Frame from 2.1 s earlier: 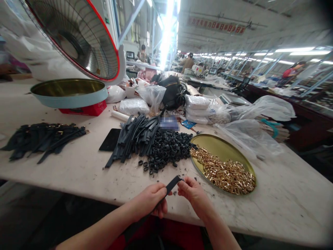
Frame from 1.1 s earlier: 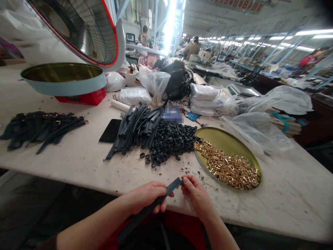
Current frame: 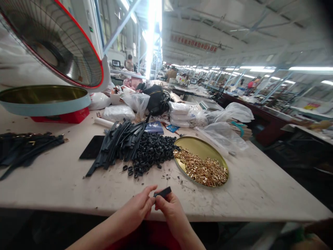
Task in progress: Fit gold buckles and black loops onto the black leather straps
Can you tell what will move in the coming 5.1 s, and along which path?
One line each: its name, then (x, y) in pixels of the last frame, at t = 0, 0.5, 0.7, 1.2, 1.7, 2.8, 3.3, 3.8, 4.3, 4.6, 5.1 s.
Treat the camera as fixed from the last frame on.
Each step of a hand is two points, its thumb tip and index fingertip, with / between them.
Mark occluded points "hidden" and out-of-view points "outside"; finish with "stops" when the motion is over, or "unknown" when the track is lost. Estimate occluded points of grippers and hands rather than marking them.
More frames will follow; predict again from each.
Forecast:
black leather strap: (160, 195) (157, 177) (154, 175) (151, 190) (146, 203) (155, 197) (157, 207) (159, 220) (157, 211) (159, 208) (158, 211)
gold buckle: hidden hidden (178, 161) (161, 195) (157, 207) (153, 200) (153, 209) (154, 222) (153, 214) (153, 208) (155, 202)
left hand: (155, 197)/(158, 188) (158, 174)/(157, 184) (158, 172)/(156, 180) (158, 194)/(157, 198) (154, 207)/(156, 207) (156, 199)/(152, 206) (155, 210)/(153, 217) (155, 225)/(151, 235) (155, 215)/(152, 222) (154, 212)/(151, 220) (154, 206)/(152, 212)
right hand: (155, 198)/(153, 199) (185, 158)/(182, 161) (178, 161)/(177, 164) (161, 191)/(161, 195) (153, 214)/(153, 200) (160, 193)/(157, 200) (161, 201)/(157, 206) (157, 221)/(160, 221) (159, 210)/(158, 212) (157, 208)/(159, 210) (158, 210)/(157, 213)

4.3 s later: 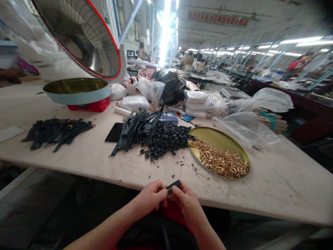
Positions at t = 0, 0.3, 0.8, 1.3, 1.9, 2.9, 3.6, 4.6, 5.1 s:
black leather strap: (172, 187) (173, 186) (172, 189) (164, 171) (165, 169) (162, 179) (166, 180) (161, 177) (162, 175)
gold buckle: (168, 190) (168, 185) (169, 180) hidden hidden (169, 177) (172, 175) (177, 168) (179, 166)
small black loop: hidden hidden hidden hidden (171, 166) (167, 179) (169, 179) (170, 173) (174, 169)
left hand: (169, 190)/(167, 196) (168, 188)/(165, 194) (168, 184)/(167, 188) (165, 170)/(168, 172) (167, 167)/(164, 173) (165, 179)/(164, 172) (169, 180)/(172, 177) (163, 166)/(166, 160) (144, 143)/(144, 145)
right hand: (173, 187)/(172, 189) (171, 186)/(173, 187) (172, 187)/(171, 189) (175, 161)/(170, 165) (174, 165)/(174, 171) (168, 177)/(165, 178) (171, 177)/(171, 177) (173, 170)/(172, 165) (179, 167)/(179, 162)

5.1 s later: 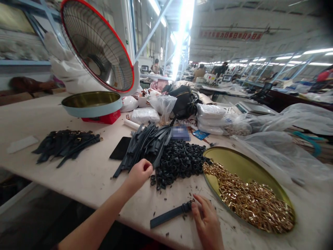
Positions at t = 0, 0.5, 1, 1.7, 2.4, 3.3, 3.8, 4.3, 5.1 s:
black leather strap: hidden outside (146, 240) (140, 232) (141, 249) (165, 214) (165, 216) (164, 232) (171, 230)
small black loop: hidden hidden hidden (180, 185) (182, 201) (183, 193) (182, 204) (183, 222) (183, 219)
left hand: (152, 168)/(152, 171) outside (162, 220)/(163, 223) (156, 209)/(159, 210) (161, 220)/(163, 222) (169, 215)/(172, 220) (166, 218)/(170, 225) (167, 239)/(173, 241) (173, 231)/(176, 244)
right hand: (193, 206)/(193, 196) (199, 212)/(202, 215) (178, 199)/(175, 206) (181, 187)/(178, 183) (181, 201)/(180, 202) (185, 188)/(182, 185) (184, 201)/(183, 194) (185, 219)/(184, 210) (190, 216)/(184, 209)

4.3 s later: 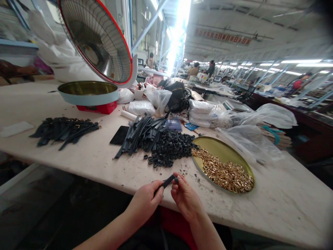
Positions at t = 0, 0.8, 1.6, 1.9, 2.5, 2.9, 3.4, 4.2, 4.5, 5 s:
black leather strap: (161, 186) (166, 187) (171, 169) (170, 168) (171, 177) (167, 177) (164, 186) (172, 185) (172, 190) (175, 197)
gold buckle: hidden hidden hidden hidden hidden (176, 179) (175, 179) (169, 184) (169, 191) (170, 198)
left hand: (164, 188)/(168, 192) (168, 187)/(170, 195) (171, 169)/(168, 178) (172, 168)/(168, 177) (171, 177)/(168, 186) (175, 178)/(173, 184) (166, 186)/(170, 192) (169, 188)/(169, 193) (172, 191)/(170, 197) (172, 201)/(168, 209)
right hand: (177, 177)/(176, 173) (180, 177)/(176, 175) (199, 157)/(197, 158) (199, 154)/(198, 152) (202, 152)/(200, 155) (176, 182)/(174, 185) (177, 181)/(176, 176) (171, 187)/(170, 185) (175, 187)/(171, 189) (173, 199)/(175, 201)

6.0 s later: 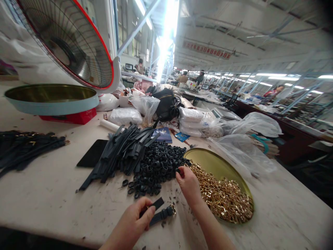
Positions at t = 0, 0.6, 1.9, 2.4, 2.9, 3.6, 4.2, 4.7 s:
black leather strap: (153, 207) outside hidden hidden outside outside outside outside
small black loop: (178, 170) (170, 240) hidden hidden outside outside outside outside
left hand: (156, 207)/(154, 214) (159, 246)/outside unknown
right hand: (177, 174)/(177, 172) (173, 238)/(166, 221) unknown

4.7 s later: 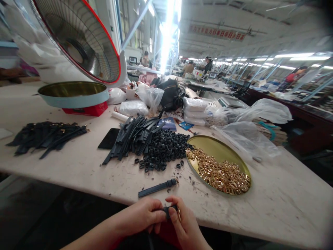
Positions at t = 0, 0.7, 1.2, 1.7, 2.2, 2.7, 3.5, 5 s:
black leather strap: (162, 212) (166, 190) (157, 174) stops
black leather strap: hidden hidden hidden (155, 128) (160, 199) (141, 185) (142, 189) (154, 191)
small black loop: (171, 210) (170, 186) hidden hidden hidden hidden hidden hidden
small black loop: hidden hidden hidden hidden hidden (174, 155) (168, 172) (175, 194)
left hand: (168, 216)/(165, 226) (169, 193)/(166, 199) (153, 139)/(154, 139) (151, 130)/(151, 132) (153, 213)/(152, 213) (149, 178)/(153, 174) (145, 174)/(147, 163) (160, 188)/(158, 193)
right hand: (171, 210)/(167, 202) (173, 184)/(172, 190) (167, 176)/(167, 176) (169, 174)/(173, 166) (172, 181)/(173, 179) (174, 158)/(173, 155) (169, 174)/(167, 168) (175, 180)/(174, 176)

